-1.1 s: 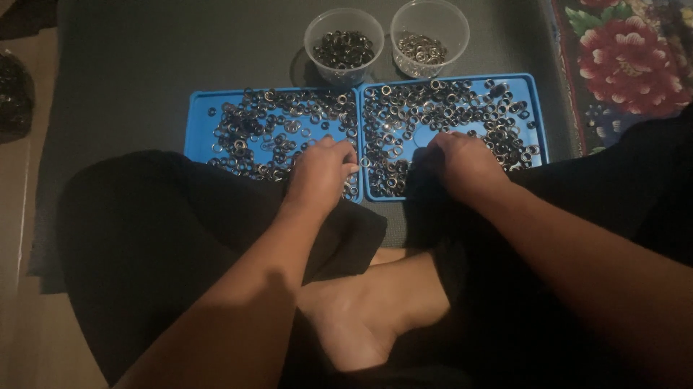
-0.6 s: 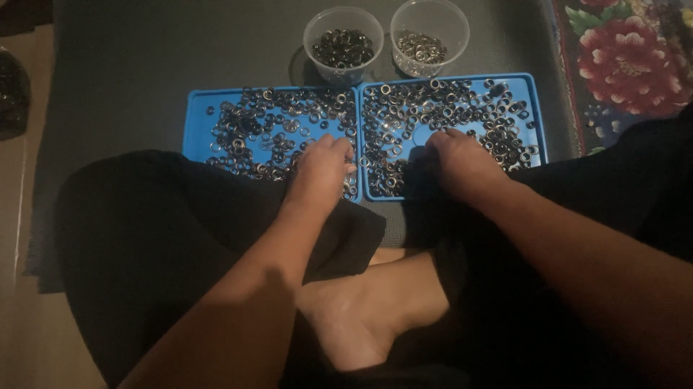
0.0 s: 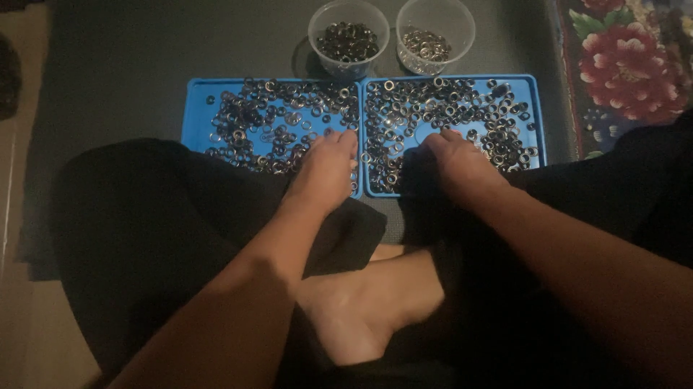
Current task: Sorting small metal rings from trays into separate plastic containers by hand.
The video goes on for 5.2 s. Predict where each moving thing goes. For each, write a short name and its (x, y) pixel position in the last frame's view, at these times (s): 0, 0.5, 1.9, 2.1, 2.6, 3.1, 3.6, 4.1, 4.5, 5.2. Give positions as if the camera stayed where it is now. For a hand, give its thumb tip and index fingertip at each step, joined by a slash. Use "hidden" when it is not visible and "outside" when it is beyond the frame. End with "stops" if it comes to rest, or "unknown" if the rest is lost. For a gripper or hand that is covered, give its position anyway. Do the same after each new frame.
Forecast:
small bunch of silver metal rings: hidden hidden (346, 141) (348, 142) (358, 147) (354, 157) (358, 156) (361, 155) (359, 149) (352, 151)
small bunch of silver metal rings: hidden hidden hidden hidden hidden hidden hidden (432, 146) (438, 134) (447, 55)
left hand: (353, 161)/(351, 160) (351, 163)/(351, 159) (349, 150)/(346, 140) (352, 151)/(351, 140) (358, 156)/(357, 143) (355, 166)/(353, 153) (357, 166)/(352, 161) (359, 160)/(357, 156) (359, 159)/(356, 151) (353, 158)/(351, 154)
right hand: (444, 170)/(430, 154) (437, 168)/(426, 159) (439, 164)/(433, 151) (424, 164)/(422, 153) (434, 166)/(433, 149) (437, 159)/(431, 149) (441, 166)/(430, 148) (437, 164)/(427, 154) (443, 147)/(442, 134) (464, 66)/(451, 56)

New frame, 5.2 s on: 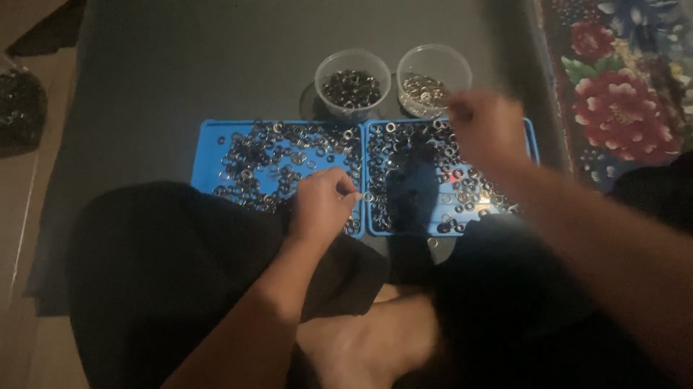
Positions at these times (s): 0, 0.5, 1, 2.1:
small bunch of silver metal rings: (353, 192) (431, 84) hidden hidden
left hand: (354, 200)/(352, 196) (434, 86)/(421, 87) (361, 177)/(353, 166) (344, 201)/(329, 188)
right hand: (460, 115)/(448, 105) (455, 174)/(448, 168) (446, 199)/(444, 188) (460, 185)/(459, 173)

